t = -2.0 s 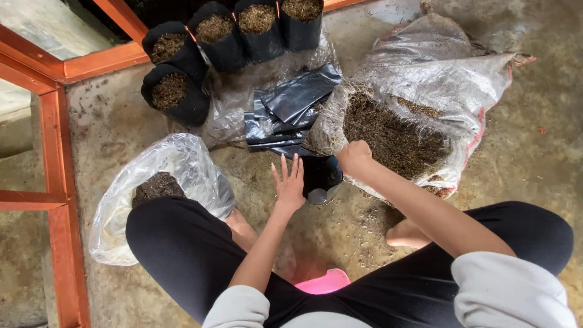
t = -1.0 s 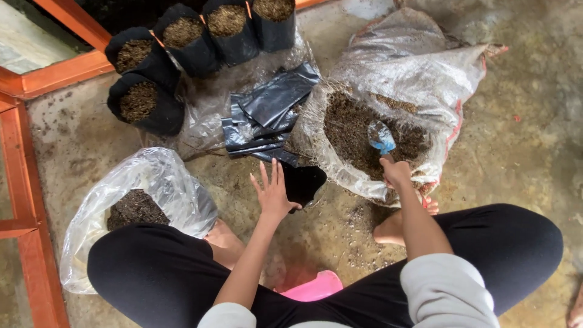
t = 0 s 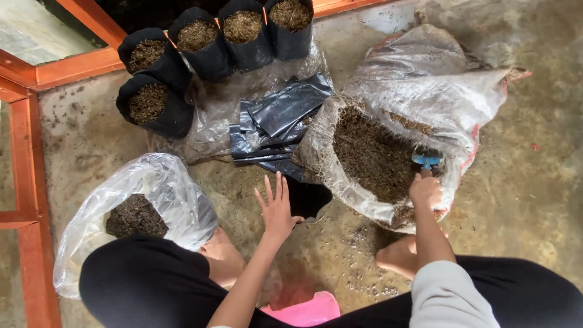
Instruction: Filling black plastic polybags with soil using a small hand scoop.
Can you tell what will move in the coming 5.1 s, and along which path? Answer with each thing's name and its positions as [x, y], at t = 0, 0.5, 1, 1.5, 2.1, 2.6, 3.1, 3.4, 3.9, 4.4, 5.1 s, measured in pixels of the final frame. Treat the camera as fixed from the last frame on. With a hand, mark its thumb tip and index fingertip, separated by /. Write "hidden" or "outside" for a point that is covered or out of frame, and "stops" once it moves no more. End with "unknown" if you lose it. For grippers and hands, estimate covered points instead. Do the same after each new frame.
small blue hand scoop: [425, 160] [428, 153] [433, 152] [421, 155] [413, 156] [421, 150] [410, 150] [394, 152] [388, 146] [393, 162] [355, 169]
left hand: [302, 219]/[285, 178] [306, 215]/[289, 173] [307, 214]/[290, 173] [307, 215]/[289, 173] [307, 219]/[285, 174] [306, 192]/[303, 177] [301, 192]/[303, 179] [297, 192]/[299, 177] [292, 196]/[288, 179] [288, 205]/[283, 185] [283, 204]/[279, 187]
right hand: [415, 175]/[430, 184] [419, 165]/[434, 169] [426, 166]/[444, 165] [416, 170]/[433, 171] [401, 176]/[414, 184] [412, 157]/[424, 162] [405, 164]/[420, 163] [400, 172]/[413, 165] [389, 168]/[402, 171] [406, 184]/[419, 179] [365, 190]/[375, 193]

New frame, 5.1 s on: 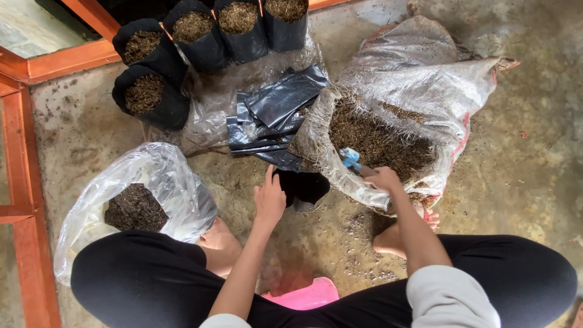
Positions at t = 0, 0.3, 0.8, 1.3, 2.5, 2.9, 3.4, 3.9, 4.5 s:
small blue hand scoop: [351, 159] [345, 155] [342, 150] [357, 157] [342, 180] [334, 188] [323, 185] [323, 187] [311, 181]
left hand: [281, 193]/[277, 176] [280, 192]/[278, 177] [282, 200]/[283, 173] [298, 215]/[286, 171] [296, 211]/[283, 168] [296, 217]/[281, 171] [299, 218]/[285, 171] [298, 217]/[285, 171] [294, 215]/[281, 171]
right hand: [361, 180]/[371, 182] [352, 177]/[356, 177] [346, 169]/[356, 175] [363, 177]/[375, 172] [370, 200]/[372, 192] [365, 199]/[371, 193] [350, 195]/[359, 190] [338, 195]/[344, 186] [305, 187]/[314, 179]

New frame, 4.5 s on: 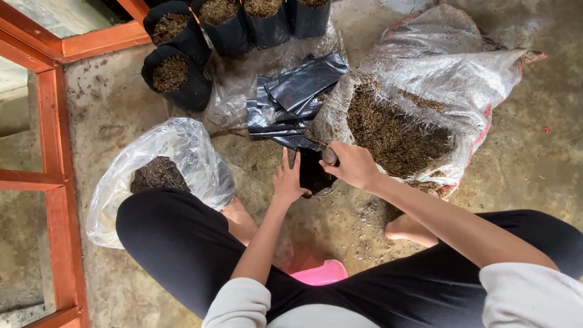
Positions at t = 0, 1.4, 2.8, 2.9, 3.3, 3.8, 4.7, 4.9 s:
right hand: [323, 165]/[331, 158] [322, 172]/[326, 157] [325, 166]/[336, 158] [325, 168]/[334, 159] [324, 173]/[328, 163] [332, 175]/[335, 170] [339, 161]/[344, 169] [333, 168]/[336, 176]

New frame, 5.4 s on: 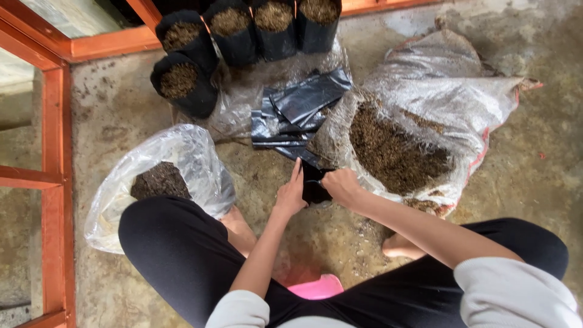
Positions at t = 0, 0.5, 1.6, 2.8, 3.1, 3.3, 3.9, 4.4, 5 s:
small blue hand scoop: [321, 182] [329, 176] [327, 172] [325, 175] [328, 180] [327, 177] [325, 170] hidden hidden
right hand: [331, 182]/[337, 187] [344, 176]/[346, 182] [334, 175]/[343, 176] [332, 184]/[337, 183] [336, 191]/[341, 188] [340, 181]/[344, 183] [338, 184]/[340, 189] [341, 178]/[343, 185] [341, 188]/[347, 189]

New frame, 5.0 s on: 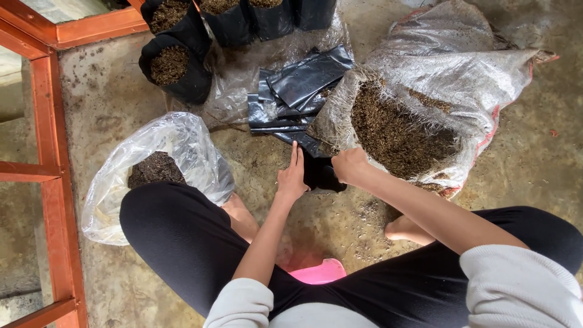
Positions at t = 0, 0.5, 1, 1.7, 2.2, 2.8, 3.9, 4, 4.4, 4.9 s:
small blue hand scoop: hidden [336, 167] [342, 161] [407, 144] [381, 147] [371, 121] [376, 127] [379, 129] [386, 133] [363, 147]
left hand: [307, 191]/[301, 149] [303, 183]/[306, 156] [297, 179]/[311, 150] [299, 180]/[314, 146] [306, 184]/[315, 144] [308, 179]/[311, 141] [321, 181]/[309, 142] [320, 189]/[309, 145] [317, 194]/[308, 146] [315, 189]/[303, 142]
right hand: [343, 174]/[349, 175] [354, 167]/[355, 166] [362, 165]/[373, 163] [421, 164]/[433, 161] [390, 174]/[399, 168] [376, 142]/[387, 139] [378, 153]/[386, 151] [381, 153]/[390, 149] [392, 158]/[400, 157] [385, 164]/[395, 158]

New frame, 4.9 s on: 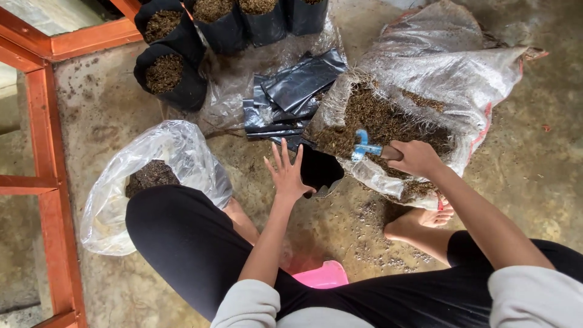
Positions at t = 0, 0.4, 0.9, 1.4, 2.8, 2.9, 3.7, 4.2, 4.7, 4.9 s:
small blue hand scoop: [361, 147] [354, 167] [335, 167] [322, 168] hidden hidden [320, 171] hidden hidden hidden
left hand: [315, 190]/[301, 144] [312, 192]/[299, 145] [311, 194]/[300, 148] [309, 195]/[298, 149] [307, 192]/[296, 150] [308, 190]/[296, 150] [291, 180]/[294, 149] [291, 180]/[295, 148] [292, 183]/[298, 153] [289, 185]/[299, 152]
right hand: [383, 163]/[393, 156] [385, 177]/[391, 172] [357, 171]/[365, 173] [337, 174]/[342, 183] [335, 161]/[337, 165] [336, 164]/[338, 167] [331, 166]/[336, 168] [336, 167]/[339, 171] [338, 165]/[341, 173] [338, 171]/[341, 177]

